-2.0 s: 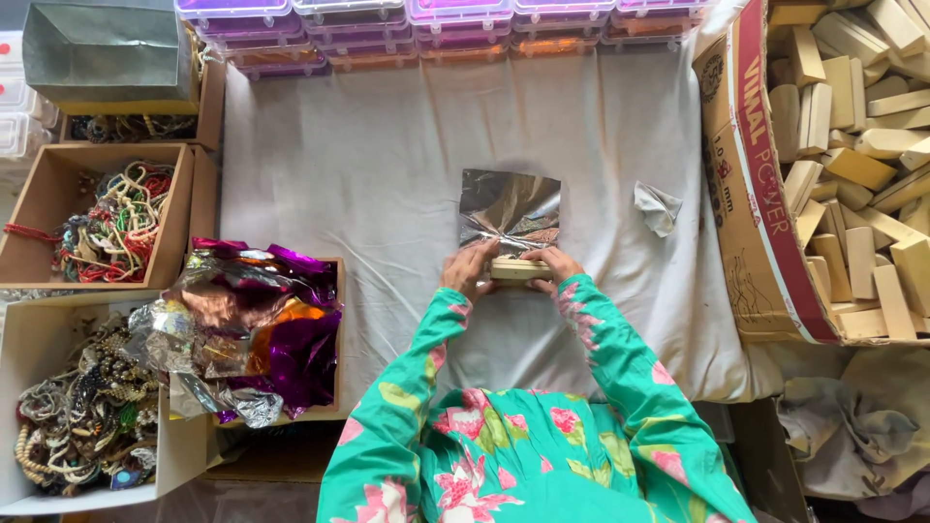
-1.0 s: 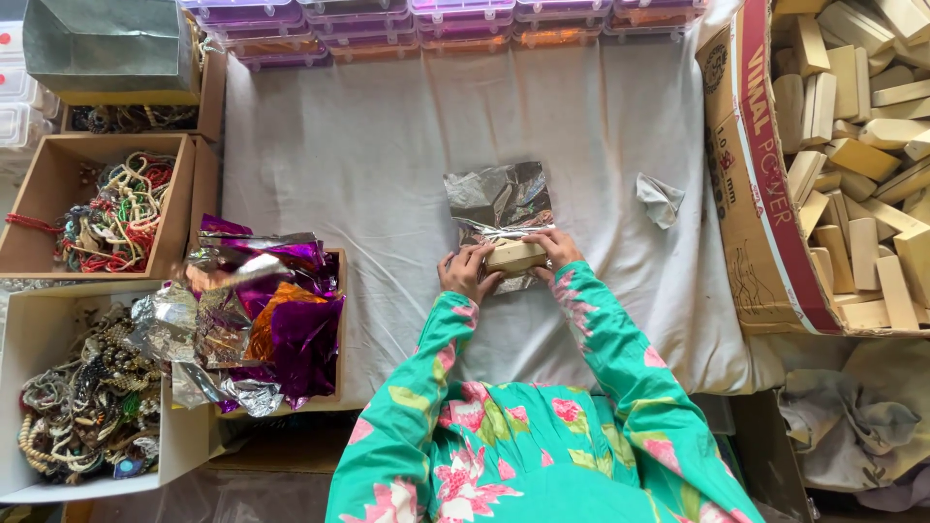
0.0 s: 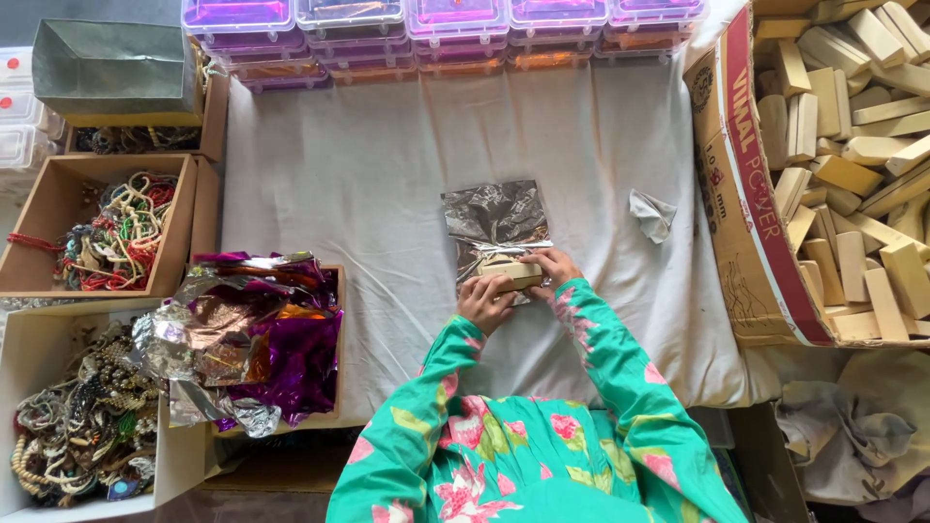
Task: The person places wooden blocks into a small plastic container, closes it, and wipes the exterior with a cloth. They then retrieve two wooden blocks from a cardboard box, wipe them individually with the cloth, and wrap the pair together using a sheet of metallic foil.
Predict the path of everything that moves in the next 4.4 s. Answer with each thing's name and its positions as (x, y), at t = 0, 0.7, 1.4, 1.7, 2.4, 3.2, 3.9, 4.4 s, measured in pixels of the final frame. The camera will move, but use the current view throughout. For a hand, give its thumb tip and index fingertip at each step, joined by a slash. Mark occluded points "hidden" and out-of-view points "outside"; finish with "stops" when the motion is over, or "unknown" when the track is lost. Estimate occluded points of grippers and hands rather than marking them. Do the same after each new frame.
pair of wooden blocks: (511, 276) (514, 264) (499, 257) (503, 257) hidden hidden hidden hidden
left hand: (516, 310)/(514, 292) (500, 278)/(495, 267) (462, 272)/(454, 260) (501, 280)/(496, 266) (501, 276)/(505, 259) (502, 282)/(505, 256) (501, 280)/(502, 254) (496, 262)/(503, 242)
right hand: (532, 293)/(522, 259) (517, 285)/(519, 251) (517, 268)/(519, 250) (517, 269)/(520, 252) (528, 284)/(523, 253) (522, 281)/(522, 252) (514, 274)/(517, 255) (516, 270)/(508, 242)

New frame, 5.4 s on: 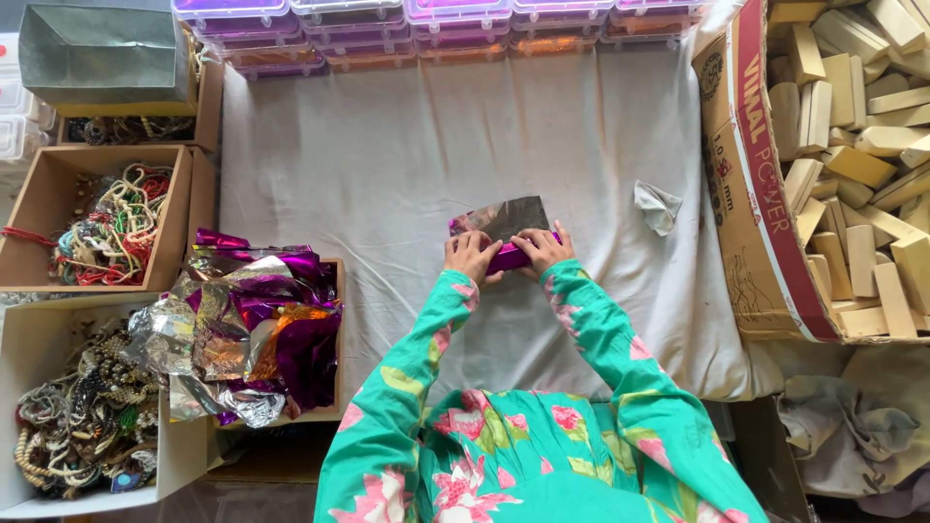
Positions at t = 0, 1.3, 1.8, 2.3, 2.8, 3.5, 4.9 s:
purple and silver foil sheet: (501, 232) (501, 228) (502, 235) (504, 232) (503, 236) (509, 237) (417, 173)
left hand: (498, 276)/(500, 242) (480, 222)/(478, 207) (491, 225)/(488, 217) (493, 224)/(490, 220) (494, 253)/(488, 230) (498, 256)/(503, 214) (419, 200)/(396, 185)
right hand: (519, 270)/(513, 236) (508, 244)/(511, 224) (509, 237)/(506, 219) (506, 237)/(515, 198) (509, 237)/(513, 218) (511, 236)/(513, 220) (573, 224)/(570, 215)

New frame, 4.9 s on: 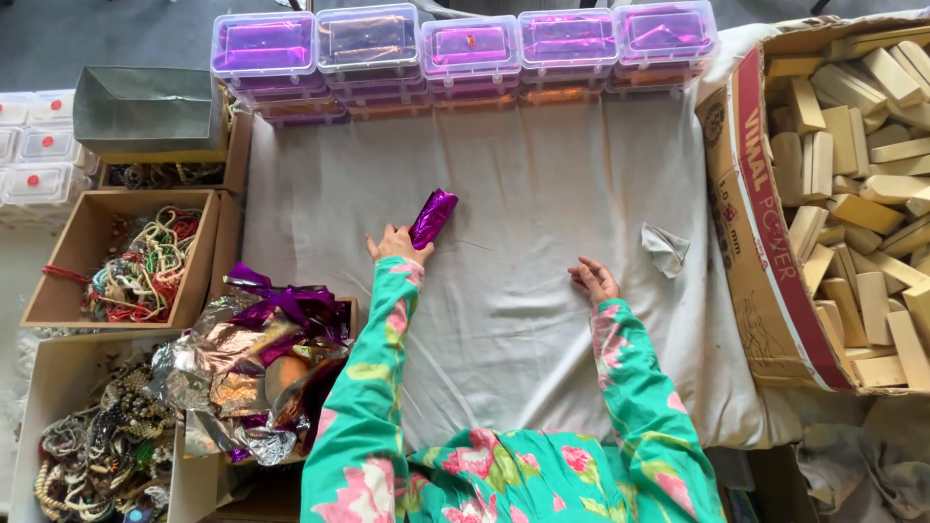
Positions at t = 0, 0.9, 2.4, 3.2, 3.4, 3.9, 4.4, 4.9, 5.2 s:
purple and silver foil sheet: (432, 219) (414, 213) (408, 227) stops
small white cloth: (664, 248) (664, 248) (602, 251) (553, 291) (555, 294) (553, 294) (553, 293) (552, 306) (480, 301)
wooden block: hidden hidden hidden hidden hidden hidden (877, 232) (664, 258) (549, 300)
wooden block: hidden hidden hidden hidden hidden hidden (896, 218) (690, 221) (536, 270)
left hand: (433, 245)/(411, 230) (403, 231)/(389, 215) (527, 291)/(545, 299) (542, 299)/(546, 306) (538, 297)/(548, 308) (532, 295)/(548, 307) (535, 297)/(549, 306) (535, 309)/(541, 313) (469, 304)/(473, 301)
right hand: (585, 267)/(582, 258) (583, 269)/(581, 259) (617, 273)/(617, 258) (841, 229)/(872, 216) (813, 245)/(838, 228) (874, 221)/outside (912, 217)/outside (667, 247)/(673, 211) (533, 294)/(540, 248)

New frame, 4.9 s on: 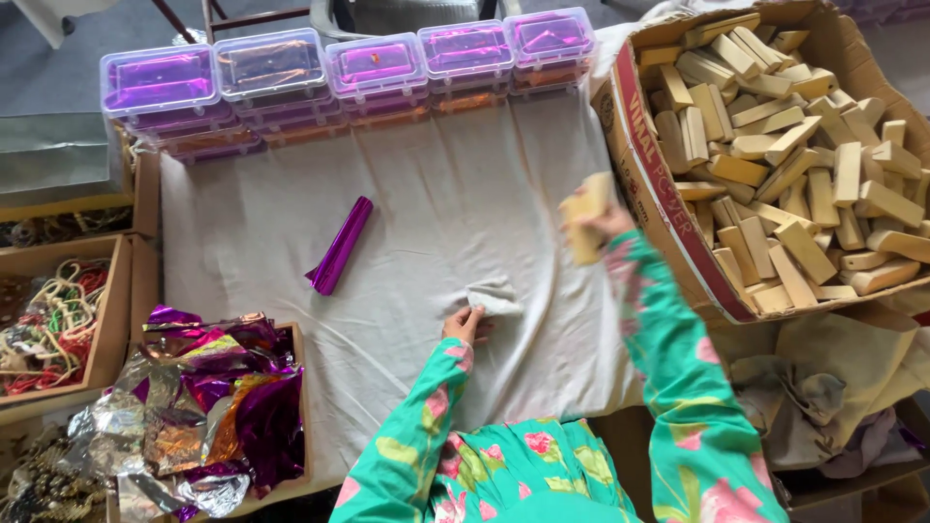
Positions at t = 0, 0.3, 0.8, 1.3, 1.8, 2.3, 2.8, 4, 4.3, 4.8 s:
small white cloth: (493, 299) (423, 304) (500, 275) (522, 296) (522, 296) (459, 292) (470, 289) (474, 301) (482, 287) (481, 290)
wooden block: (580, 232) (487, 291) (475, 298) (470, 287) (473, 284) (477, 278) (481, 286) stops
wooden block: (596, 198) (472, 266) (484, 249) stops
left hand: (478, 304)/(484, 308) (412, 310)/(417, 307) (468, 301)/(461, 289) (465, 304)/(449, 301) (460, 287)/(454, 293) (456, 298)/(466, 297) (456, 297)/(465, 296) (463, 304)/(462, 294) stops
right hand: (580, 221)/(579, 190) (471, 287)/(470, 243) (505, 290)/(501, 267) (531, 306)/(522, 292) (525, 308)/(519, 294) (476, 310)/(457, 289) (482, 298)/(473, 287) (491, 308)/(470, 295) (490, 296)/(471, 282) (492, 300)/(471, 284)

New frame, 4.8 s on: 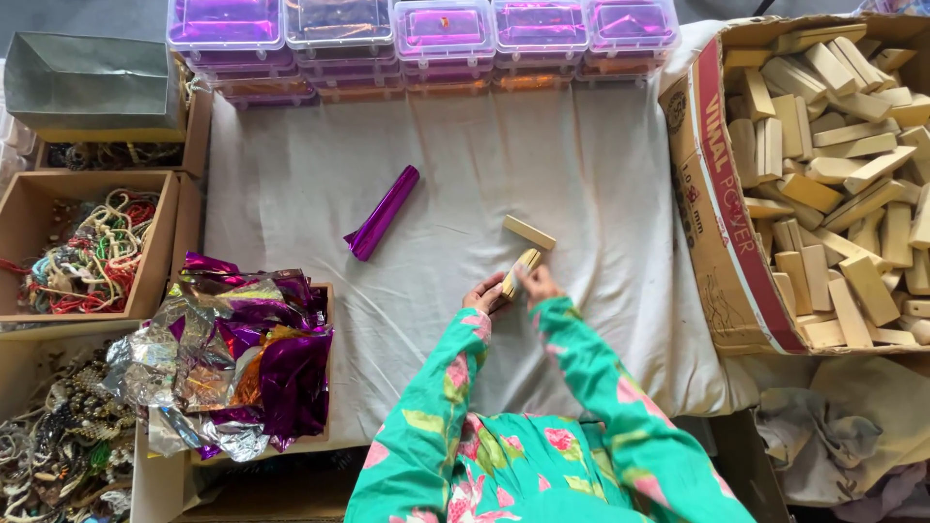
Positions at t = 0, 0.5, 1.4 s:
small white cloth: (522, 275) (521, 273) (532, 259)

